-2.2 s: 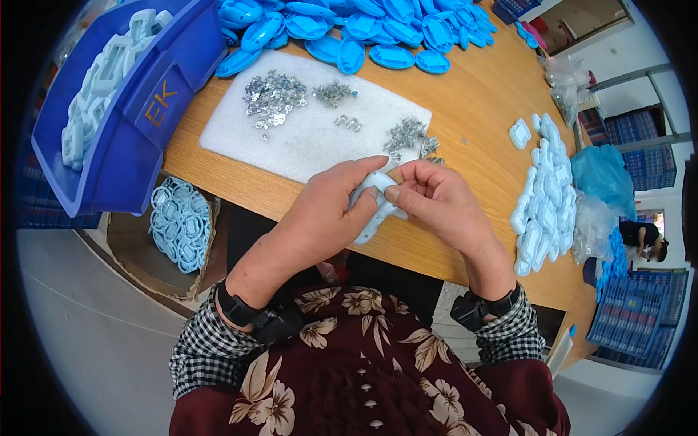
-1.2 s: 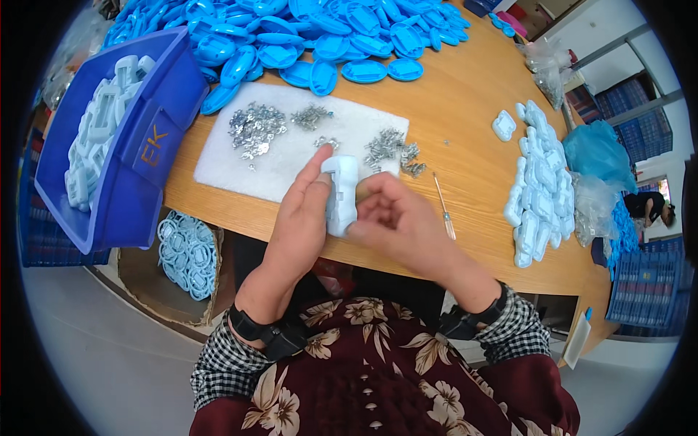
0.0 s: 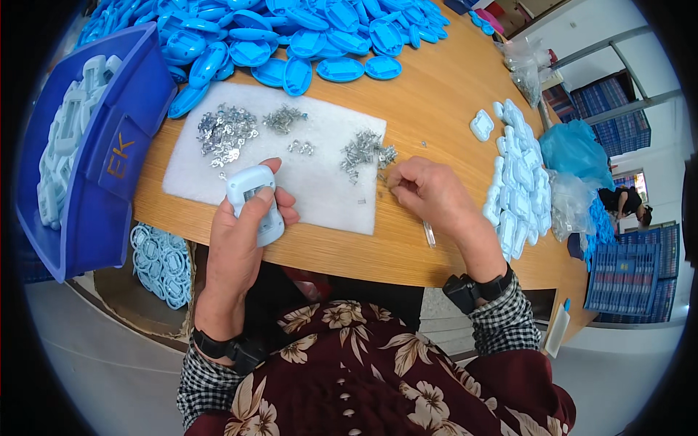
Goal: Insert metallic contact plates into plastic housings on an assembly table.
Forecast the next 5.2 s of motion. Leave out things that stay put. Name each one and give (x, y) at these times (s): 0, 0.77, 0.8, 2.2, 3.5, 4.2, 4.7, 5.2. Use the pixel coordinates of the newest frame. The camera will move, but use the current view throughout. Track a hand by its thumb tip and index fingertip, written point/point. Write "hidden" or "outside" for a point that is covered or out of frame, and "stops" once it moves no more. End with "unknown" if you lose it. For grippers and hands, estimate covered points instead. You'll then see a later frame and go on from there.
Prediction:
light blue plastic housing: (255, 204) (255, 204) (257, 203) (272, 210) (286, 193) (292, 221) (285, 186) (287, 191)
small metal spring contact: hidden hidden hidden hidden hidden hidden (318, 194) (319, 172)
small metal spring contact: (362, 201) (362, 201) (362, 201) (362, 198) hidden (347, 210) stops
left hand: (267, 188)/(277, 167) (266, 191)/(275, 168) (263, 189)/(276, 168) (268, 179)/(297, 174) (239, 174)/(297, 142) (298, 215)/(311, 184) (308, 187)/(298, 149) (293, 173)/(297, 149)
right hand: (400, 190)/(398, 181) (389, 214)/(391, 208) (390, 214)/(393, 209) (376, 199)/(375, 191) (328, 221)/(326, 205) (328, 157)/(327, 145) (332, 189)/(327, 180) (330, 185)/(332, 179)

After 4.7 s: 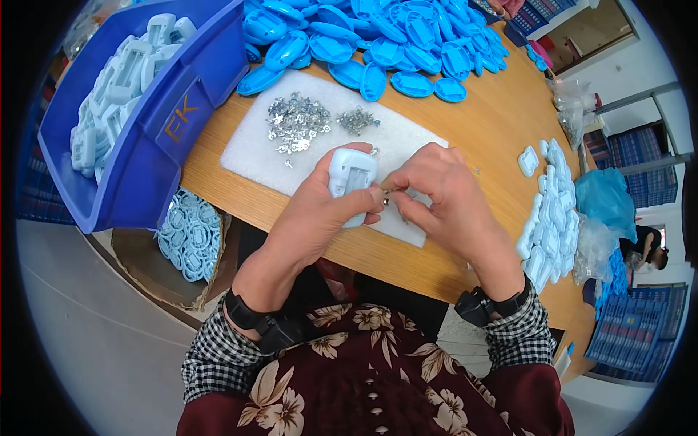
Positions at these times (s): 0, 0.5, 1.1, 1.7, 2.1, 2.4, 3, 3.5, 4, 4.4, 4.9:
light blue plastic housing: (352, 185) (354, 191) (354, 208) (324, 195) (337, 203) (364, 210) (361, 223) (351, 212) (335, 205) (359, 213) (373, 210)
small metal spring contact: (386, 199) (389, 179) (371, 185) (381, 197) (385, 195) (385, 195) (385, 195) (385, 195) (385, 195) hidden hidden
small metal spring contact: (406, 219) (406, 219) hidden hidden (405, 215) (391, 209) (390, 212) (367, 260) (383, 238) (398, 218) (398, 220)
left hand: (379, 191)/(369, 153) (366, 175)/(368, 153) (332, 170)/(379, 170) (295, 159)/(341, 155) (329, 173)/(357, 165) (391, 221)/(383, 181) (362, 198)/(386, 192) (325, 168)/(373, 176) (309, 164)/(360, 171) (380, 216)/(384, 187) (397, 226)/(394, 195)
right hand: (398, 198)/(396, 188) (397, 194)/(398, 188) (388, 193)/(391, 190) (402, 203)/(405, 198) (416, 219)/(416, 212) (403, 213)/(408, 204) (396, 209)/(399, 201) (421, 204)/(419, 190) (378, 257)/(378, 247) (407, 221)/(402, 210) (405, 218)/(404, 218)

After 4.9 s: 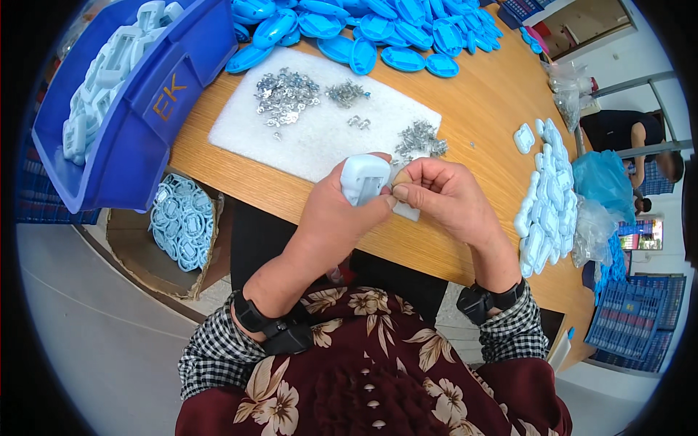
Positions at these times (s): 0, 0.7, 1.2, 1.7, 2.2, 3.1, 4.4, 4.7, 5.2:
light blue plastic housing: (364, 182) (353, 180) (356, 187) (361, 189) (359, 188) (360, 190) (365, 197) stops
small metal spring contact: (390, 192) (390, 186) (368, 165) hidden hidden hidden hidden hidden (375, 172)
left hand: (389, 198)/(385, 166) (383, 188)/(379, 154) (338, 148)/(377, 156) (341, 152)/(375, 155) (340, 153)/(375, 156) (346, 154)/(376, 156) (356, 157)/(384, 156) (359, 158)/(387, 154) (351, 154)/(383, 157)
right hand: (398, 189)/(397, 190) (395, 186)/(391, 183) (376, 176)/(382, 167) (385, 181)/(368, 155) (391, 183)/(369, 148) (395, 187)/(372, 159) (382, 176)/(387, 166) (386, 175)/(393, 168) (381, 155)/(389, 145)

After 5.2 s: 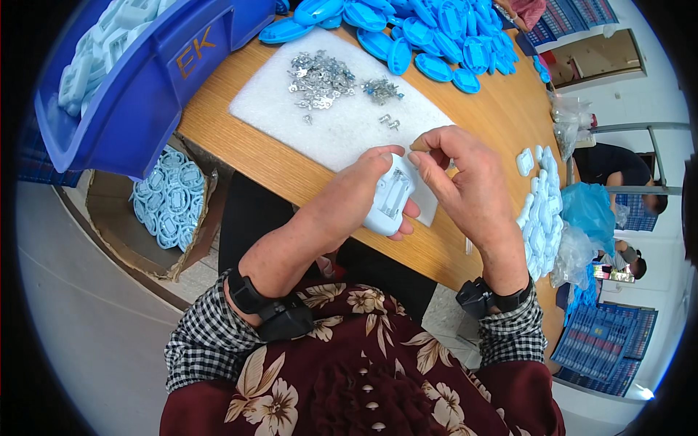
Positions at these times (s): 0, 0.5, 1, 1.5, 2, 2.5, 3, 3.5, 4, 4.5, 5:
light blue plastic housing: (390, 195) (387, 194) (388, 195) (396, 211) (378, 215) (306, 189) (271, 187) (296, 175) (320, 175) (317, 174) (308, 175)
small metal spring contact: (399, 173) (397, 172) (398, 173) hidden hidden hidden (274, 211) hidden hidden hidden hidden
small metal contact plate: (308, 119) (308, 119) (308, 119) (308, 119) (308, 119) (308, 119) (323, 126) (342, 134) (382, 139) (444, 142) (474, 145)
left hand: (382, 153)/(406, 159) (385, 152)/(409, 160) (384, 153)/(406, 157) (389, 186)/(403, 168) (384, 180)/(411, 207) (311, 156)/(332, 137) (245, 156)/(292, 132) (269, 143)/(313, 123) (300, 141)/(340, 129) (297, 141)/(334, 128) (291, 140)/(328, 129)
right hand: (416, 159)/(423, 151) (412, 180)/(416, 171) (422, 163)/(421, 148) (422, 178)/(407, 176) (408, 206)/(415, 196) (424, 163)/(423, 147) (317, 121)/(314, 112) (350, 136)/(351, 136) (395, 142)/(393, 133) (489, 135)/(488, 135) (481, 147)/(479, 144)

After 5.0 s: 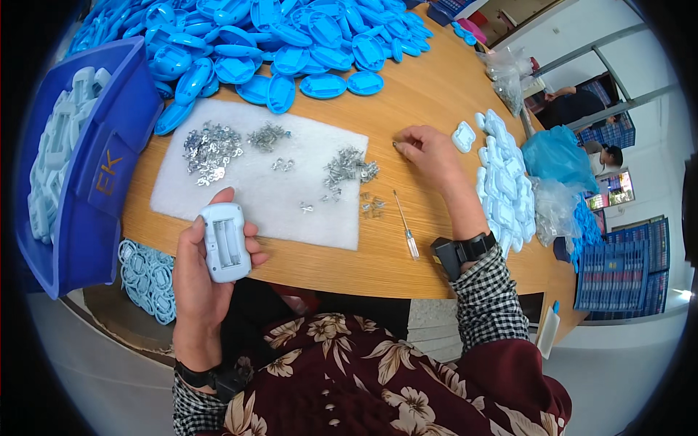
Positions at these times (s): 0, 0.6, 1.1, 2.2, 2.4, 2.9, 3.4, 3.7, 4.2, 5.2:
light blue plastic housing: (226, 242) (224, 242) (222, 245) (231, 248) (256, 246) (305, 250) (366, 271) (368, 269) (365, 254) (364, 269)
small metal contact plate: (395, 144) (409, 157) (422, 197) (422, 197) (422, 197) hidden hidden hidden (396, 255) (375, 251)
left hand: (199, 219)/(231, 194) (198, 218)/(230, 193) (196, 220)/(228, 194) (206, 219)/(243, 198) (236, 214)/(273, 200) (303, 225)/(329, 216) (389, 268)/(386, 247) (397, 270)/(391, 245) (393, 252)/(390, 229) (359, 224)/(383, 244)
right hand: (405, 143)/(404, 140) (417, 149)/(419, 151) (418, 143)/(419, 138) (437, 195)/(433, 185) (438, 202)/(434, 192) (437, 266)/(441, 248) (410, 295)/(417, 287) (407, 280)/(415, 273) (402, 262)/(402, 259) (390, 265)/(390, 254)

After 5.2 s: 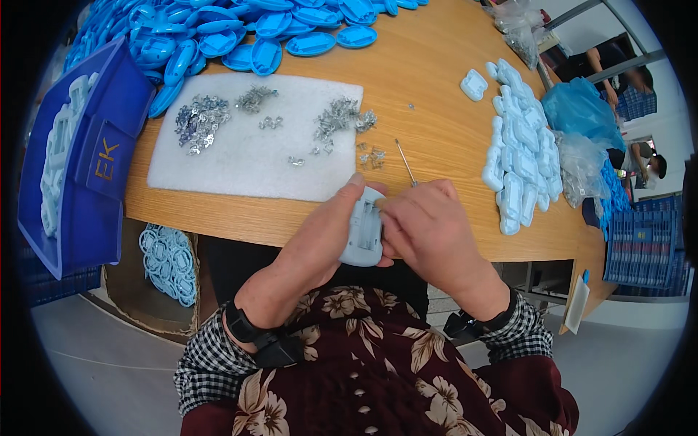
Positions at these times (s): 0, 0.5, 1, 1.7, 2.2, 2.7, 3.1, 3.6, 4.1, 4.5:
light blue plastic housing: (364, 227) (359, 225) (357, 226) (355, 226) (367, 233) (355, 234) (332, 232) (268, 233) hidden hidden
left hand: (355, 177)/(386, 199) (344, 174)/(374, 185) (347, 180)/(370, 185) (339, 177)/(368, 182) (353, 192)/(369, 178) (355, 207)/(370, 203) (336, 195)/(372, 213) (236, 183)/(321, 168) unknown
right hand: (392, 220)/(389, 207) (395, 226)/(385, 205) (392, 221)/(391, 210) (390, 229)/(380, 214) (388, 201)/(381, 197) (385, 210)/(374, 196) (363, 209)/(358, 205) (389, 205)/(381, 197) (423, 210)/(414, 205) (482, 211)/(478, 208)

